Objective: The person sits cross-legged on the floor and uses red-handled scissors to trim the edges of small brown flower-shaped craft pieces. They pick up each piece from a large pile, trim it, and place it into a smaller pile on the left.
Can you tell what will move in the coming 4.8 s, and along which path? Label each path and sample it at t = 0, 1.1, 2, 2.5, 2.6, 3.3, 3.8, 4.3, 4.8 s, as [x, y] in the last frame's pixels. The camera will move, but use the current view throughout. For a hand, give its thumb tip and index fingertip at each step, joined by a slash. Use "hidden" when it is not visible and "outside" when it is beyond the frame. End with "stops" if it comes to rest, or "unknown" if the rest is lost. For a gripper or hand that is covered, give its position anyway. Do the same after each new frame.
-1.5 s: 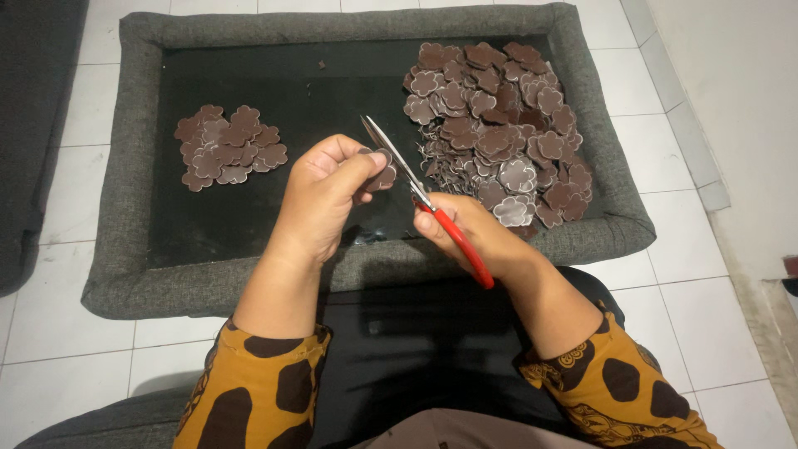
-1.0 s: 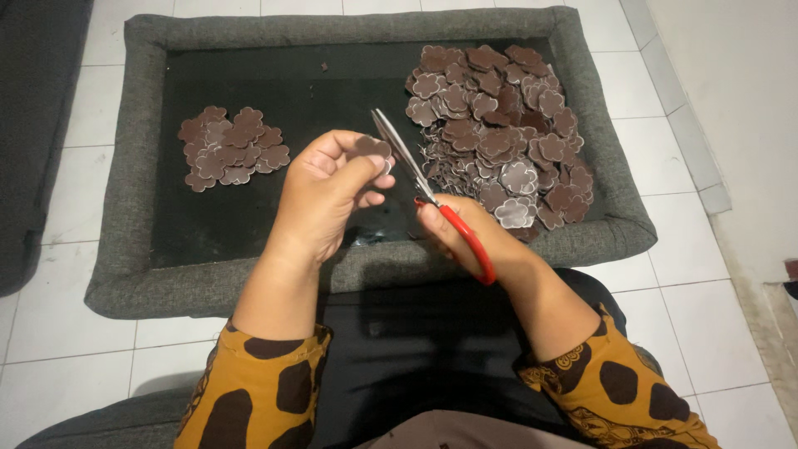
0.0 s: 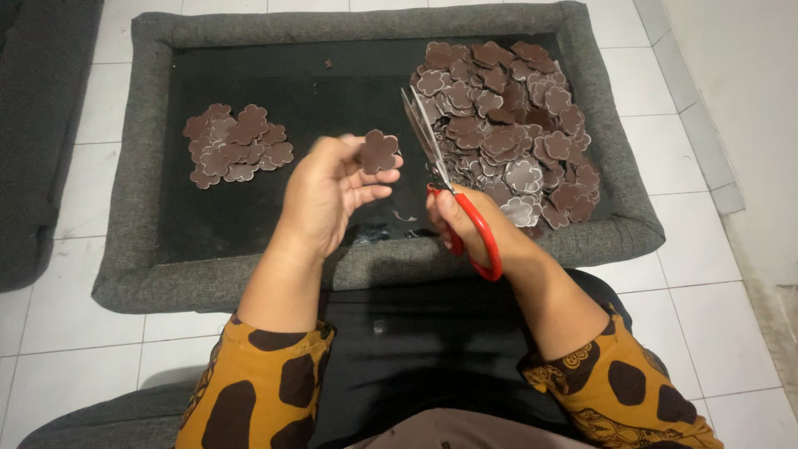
red-handled scissors: [448, 187] [478, 161] [446, 177] [419, 196] [415, 192] [408, 193] [427, 176] [530, 141] [500, 150]
left hand: [344, 134]/[386, 144] [353, 133]/[281, 92] [472, 160]/[452, 98] [524, 189]/[520, 154] [522, 172]/[518, 148] [512, 181]/[514, 141] [493, 185]/[492, 170] [406, 150]/[411, 141] [405, 155]/[403, 140]
right hand: [441, 193]/[436, 221] [472, 172]/[456, 197] [430, 188]/[446, 142] [390, 222]/[420, 198] [389, 221]/[418, 196] [378, 221]/[413, 199] [402, 203]/[425, 193] [478, 147]/[487, 161] [441, 172]/[462, 173]

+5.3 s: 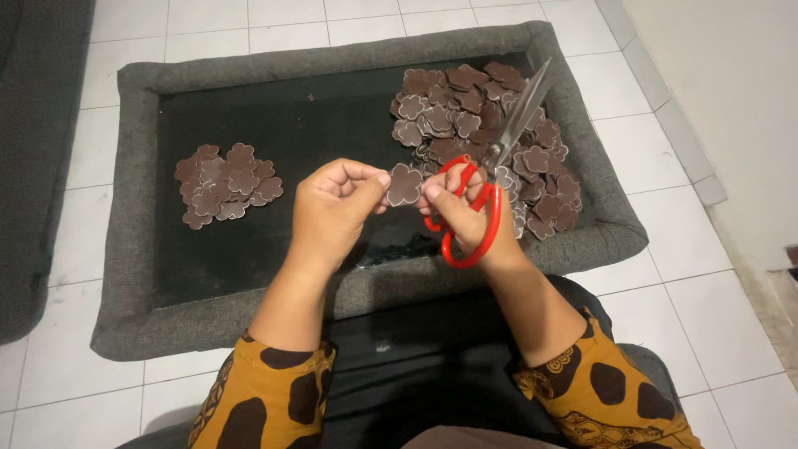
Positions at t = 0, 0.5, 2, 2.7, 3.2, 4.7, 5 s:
red-handled scissors: [490, 165] [486, 166] [464, 184] [495, 167] [488, 168] [414, 213] [414, 214]
brown flower-shaped piece: [401, 185] [406, 184] [419, 181] [410, 190] [406, 191] [374, 155] [374, 155]
left hand: [383, 178]/[384, 179] [375, 176]/[385, 174] [411, 193]/[405, 171] [389, 188]/[405, 173] [378, 183]/[403, 177] [378, 167]/[369, 168] [378, 167]/[368, 169]
right hand: [434, 191]/[449, 189] [428, 193]/[448, 189] [419, 204]/[437, 198] [435, 193]/[454, 190] [429, 196]/[451, 191] [404, 234]/[404, 240] [406, 231]/[405, 240]

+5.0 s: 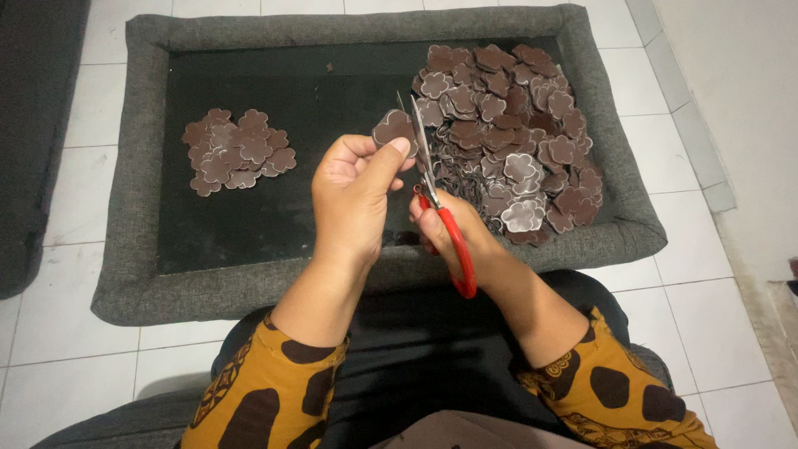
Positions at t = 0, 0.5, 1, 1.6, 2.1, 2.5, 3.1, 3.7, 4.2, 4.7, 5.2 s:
brown flower-shaped piece: [395, 132] [391, 132] [386, 133] [392, 137] [390, 135] [399, 143] [398, 140] [396, 138] [402, 146] [397, 151] [400, 153]
left hand: [398, 146]/[388, 146] [396, 144]/[385, 146] [392, 144]/[381, 142] [395, 151]/[371, 130] [392, 149]/[365, 131] [400, 156]/[372, 135] [399, 156]/[369, 137] [397, 147]/[377, 132] [403, 153]/[395, 150] [405, 161]/[391, 149] [406, 162]/[397, 152]
right hand: [423, 214]/[418, 224] [417, 215]/[417, 224] [416, 218]/[420, 228] [420, 229]/[424, 229] [416, 224]/[420, 229] [422, 234]/[419, 225] [417, 231]/[421, 223] [414, 220]/[419, 222] [425, 228]/[421, 223] [427, 239]/[427, 227] [425, 236]/[422, 225]

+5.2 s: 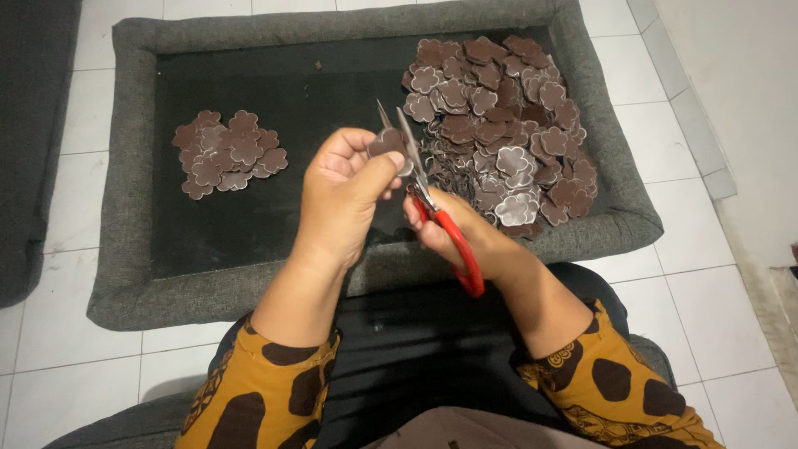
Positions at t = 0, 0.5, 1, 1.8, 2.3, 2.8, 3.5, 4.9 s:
brown flower-shaped piece: [390, 150] [391, 154] [397, 161] [409, 168] [414, 170] [414, 168] [403, 167] [378, 159]
left hand: [397, 158]/[387, 148] [396, 160]/[388, 152] [399, 161]/[393, 154] [411, 166]/[401, 165] [412, 167]/[404, 165] [410, 162]/[403, 159] [402, 161]/[399, 154] [391, 156]/[385, 146]

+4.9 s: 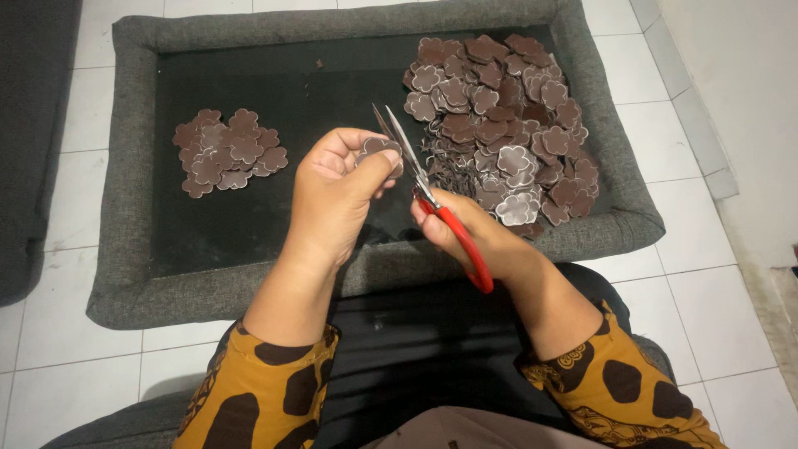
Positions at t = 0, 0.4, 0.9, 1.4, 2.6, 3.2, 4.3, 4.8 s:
brown flower-shaped piece: [379, 158] [380, 158] [375, 156] [368, 146] [383, 148] [379, 143] stops
left hand: [392, 155]/[385, 145] [394, 156]/[386, 144] [390, 155]/[379, 144] [378, 152]/[386, 133] [391, 155]/[368, 139] [388, 147]/[378, 139] stops
right hand: [424, 223]/[425, 228] [421, 213]/[423, 227] [426, 207]/[437, 234] [418, 216]/[420, 227] [416, 217]/[413, 230] [443, 205]/[425, 249] [417, 213]/[416, 223] [418, 205]/[412, 222]

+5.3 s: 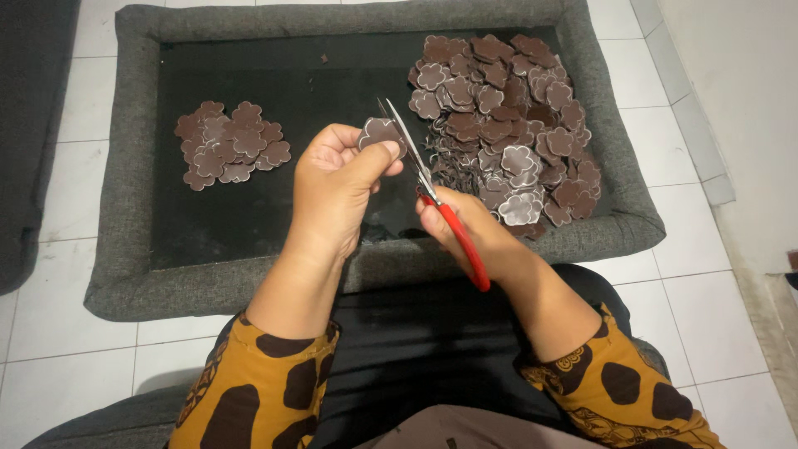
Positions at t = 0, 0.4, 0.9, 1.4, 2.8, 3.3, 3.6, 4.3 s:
brown flower-shaped piece: [382, 138] [377, 139] [382, 143] [382, 144] [383, 150] [392, 155] [392, 155] [402, 167]
left hand: [391, 144]/[377, 139] [389, 147]/[372, 141] [393, 152]/[378, 142] [392, 153]/[376, 141] [388, 159]/[371, 139] [396, 160]/[388, 152] [398, 161]/[391, 152] [408, 164]/[409, 159]
right hand: [422, 211]/[426, 225] [420, 212]/[427, 229] [419, 224]/[430, 231] [425, 221]/[428, 228] [422, 226]/[436, 233] [428, 230]/[429, 232] [424, 231]/[429, 229] [438, 233]/[426, 227]

